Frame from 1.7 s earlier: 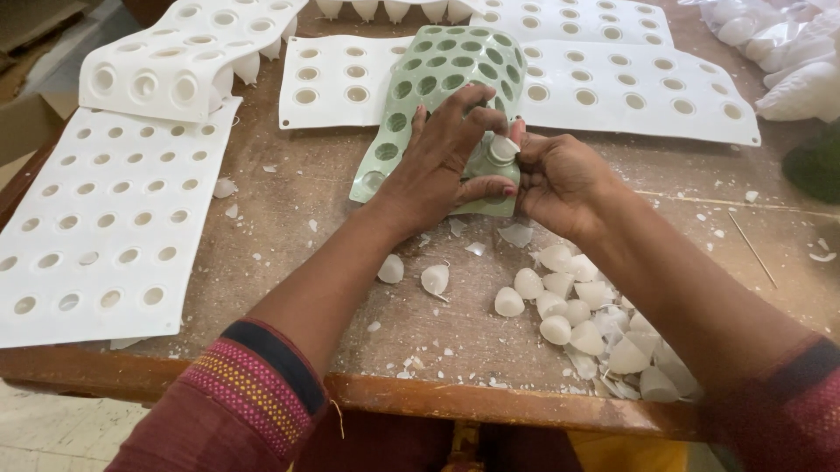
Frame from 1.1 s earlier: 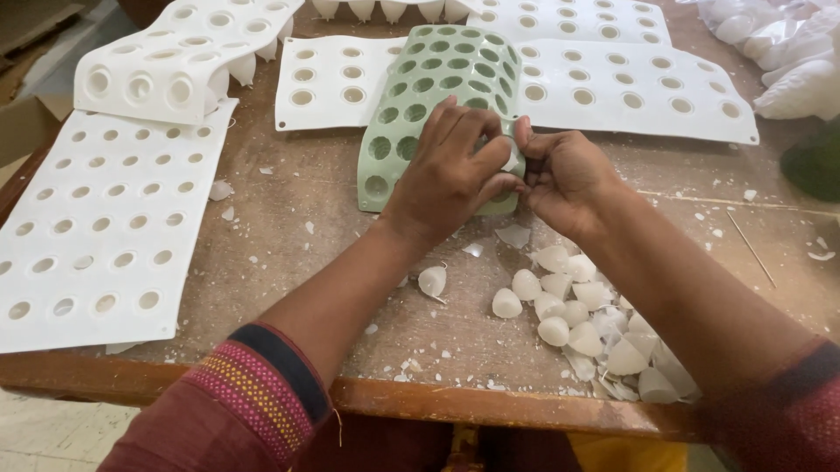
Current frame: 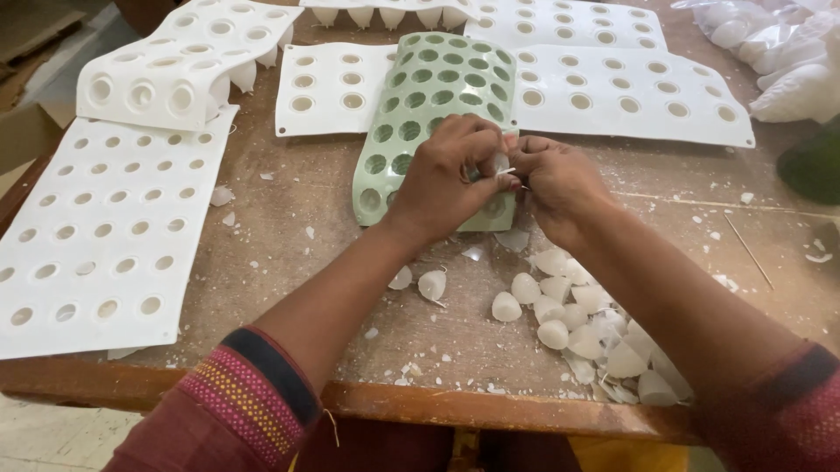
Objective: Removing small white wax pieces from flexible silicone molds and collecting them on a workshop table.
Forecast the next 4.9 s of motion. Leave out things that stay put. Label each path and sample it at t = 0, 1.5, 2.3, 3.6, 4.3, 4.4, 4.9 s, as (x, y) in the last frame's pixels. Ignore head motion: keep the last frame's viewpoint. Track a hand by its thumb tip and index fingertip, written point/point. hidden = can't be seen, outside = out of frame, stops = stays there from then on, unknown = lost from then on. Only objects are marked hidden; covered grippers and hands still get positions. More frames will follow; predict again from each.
green silicone mold: (440, 125) (458, 124) (459, 125) (466, 117) (456, 125) stops
white wax cone: (496, 164) (475, 268) stops
left hand: (514, 185)/(497, 159) (492, 190)/(484, 141) (490, 191)/(492, 140) (521, 189)/(512, 165) (492, 194)/(486, 182) (490, 200)/(483, 188) (387, 122)/(367, 138)
right hand: (511, 146)/(498, 149) (498, 153)/(493, 155) (501, 148)/(490, 152) (518, 142)/(504, 133) (515, 141)/(524, 138) (519, 141)/(535, 133) (489, 165)/(485, 164)

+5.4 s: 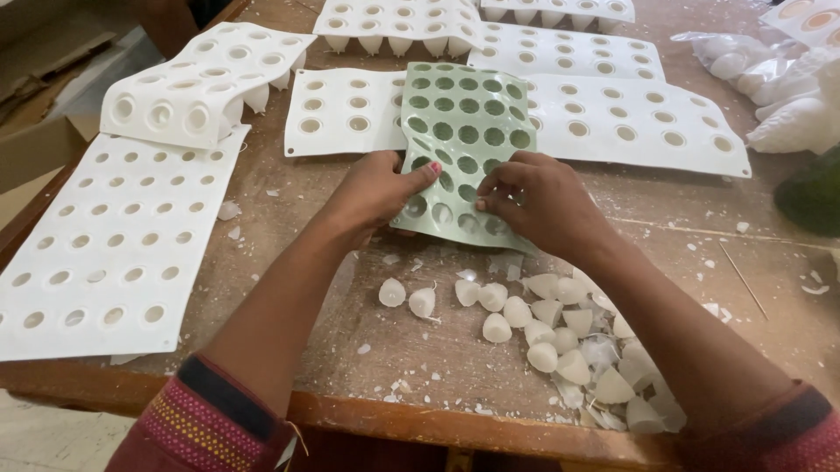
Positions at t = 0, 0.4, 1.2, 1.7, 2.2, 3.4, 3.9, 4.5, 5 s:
green silicone mold: (466, 151) (466, 141) (452, 141) (444, 138) (440, 142) stops
white wax cone: (415, 206) (411, 207) (403, 208) (398, 210) (391, 211) (378, 214) (429, 266) (429, 266) hidden
left hand: (438, 170)/(424, 191) (429, 166)/(423, 192) (396, 201)/(403, 211) (390, 199)/(400, 206) (383, 194)/(389, 209) (382, 196)/(378, 208) (392, 197)/(386, 210) (404, 213)/(395, 191) (410, 212)/(408, 197)
right hand: (477, 206)/(485, 198) (434, 230)/(433, 215) (421, 240)/(419, 193) (413, 244)/(413, 204) (417, 244)/(434, 207) (397, 253)/(384, 200) (441, 212)/(455, 227) (421, 232)/(417, 194) (424, 204)/(427, 191)

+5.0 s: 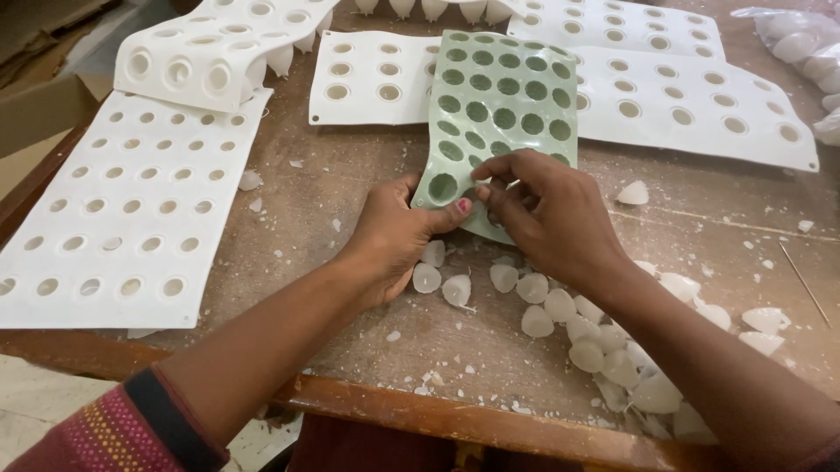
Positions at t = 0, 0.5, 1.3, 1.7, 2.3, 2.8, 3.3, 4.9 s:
green silicone mold: (503, 128) (500, 132) (490, 116) (489, 118) (484, 130) (475, 131) (486, 129) (484, 128)
white wax cone: hidden (477, 200) (452, 184) (454, 191) (448, 242) stops
left hand: (468, 202)/(460, 185) (467, 213)/(465, 193) (439, 176)/(438, 184) (431, 183)/(435, 186) (439, 164)/(434, 164) (460, 195)/(416, 149) (474, 193)/(435, 162) outside
right hand: (483, 194)/(484, 179) (499, 179)/(490, 182) (457, 221)/(462, 173) (464, 221)/(468, 175) (527, 182)/(517, 184) (512, 182)/(528, 174) (493, 194)/(500, 178) (496, 198)/(503, 165)

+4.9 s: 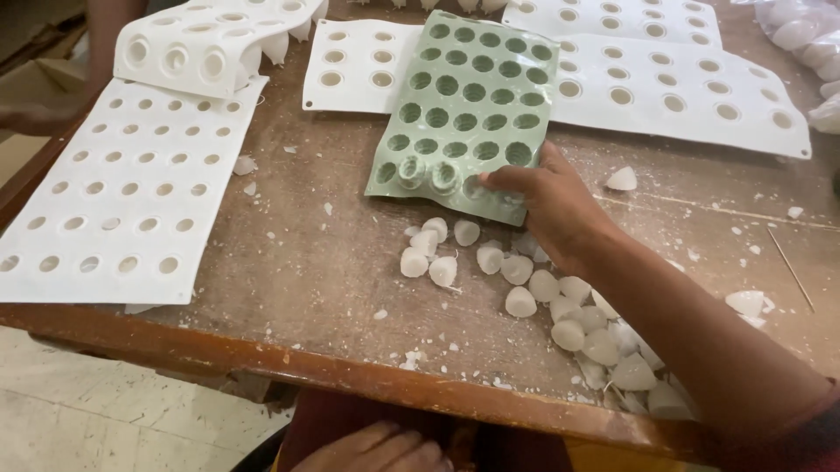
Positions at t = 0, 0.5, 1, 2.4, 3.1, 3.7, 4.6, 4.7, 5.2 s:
green silicone mold: (472, 111) (473, 109) (473, 108) (503, 109) (508, 111) (493, 110) (480, 104) stops
white wax cone: (475, 187) (478, 182) hidden hidden hidden (515, 192) (495, 188) stops
right hand: (484, 182)/(493, 150) (499, 183)/(501, 153) (466, 183)/(515, 138) (510, 188)/(554, 140) (523, 165)/(553, 134) (522, 163)/(528, 140) (509, 177)/(515, 135) (511, 174)/(513, 136) (510, 167)/(514, 146)

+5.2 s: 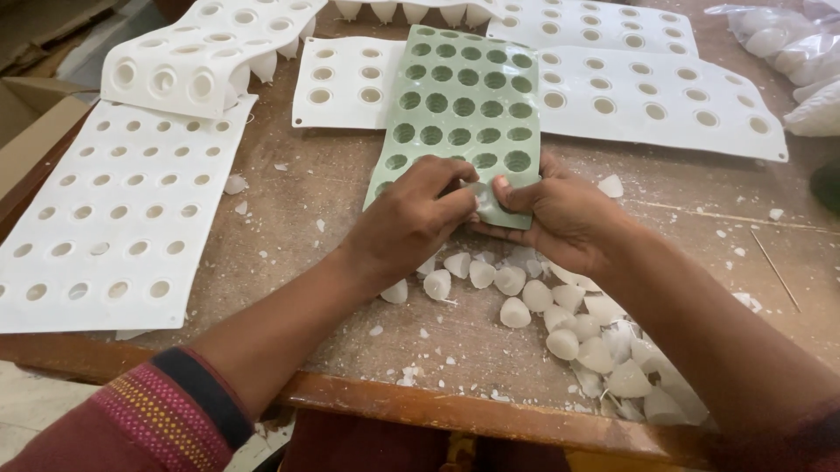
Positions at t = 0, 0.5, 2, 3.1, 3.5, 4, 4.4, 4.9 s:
white wax cone: (482, 197) (477, 198) (487, 236) (487, 236) hidden hidden hidden hidden
white wax cone: hidden hidden (486, 199) (491, 211) (504, 242) (502, 254) stops
left hand: (478, 210)/(469, 201) (477, 218)/(478, 188) (487, 218)/(480, 182) (476, 213)/(501, 191) (506, 250)/(504, 207) (486, 243)/(489, 205) (484, 227)/(474, 211) (423, 148)/(394, 138)
right hand: (494, 179)/(498, 157) (496, 190)/(490, 178) (501, 178)/(492, 181) (511, 192)/(498, 179) (511, 174)/(500, 178) (499, 187)/(529, 176) (506, 167)/(558, 144) (500, 163)/(506, 159)

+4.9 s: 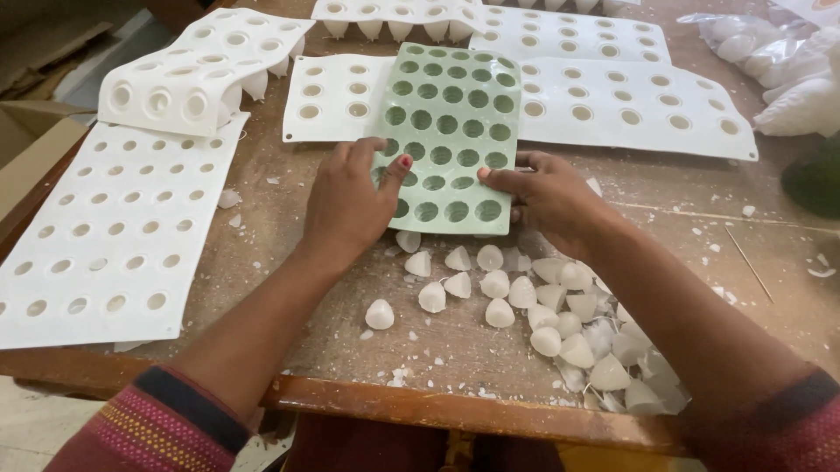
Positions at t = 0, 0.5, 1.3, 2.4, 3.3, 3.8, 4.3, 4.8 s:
green silicone mold: (448, 135) (594, 78) (749, 258) hidden hidden (442, 310) stops
white silicone mold with small cavities: (115, 228) (115, 228) (115, 228) (115, 228) (148, 232) (207, 165) (215, 135) (228, 125)
left hand: (410, 160)/(383, 150) (413, 162)/(396, 186) (426, 169)/(413, 179) (136, 168)/(139, 174) (79, 263)/(95, 253) (59, 140)/(89, 121) (58, 121)/(70, 92) (73, 116)/(87, 87)
right hand: (484, 172)/(491, 168) (698, 28)/(681, 4) (767, 206)/(751, 189) (395, 301)/(413, 286) (248, 268)/(271, 263) (352, 229)/(370, 212) (271, 264)/(274, 242) (302, 228)/(305, 197)

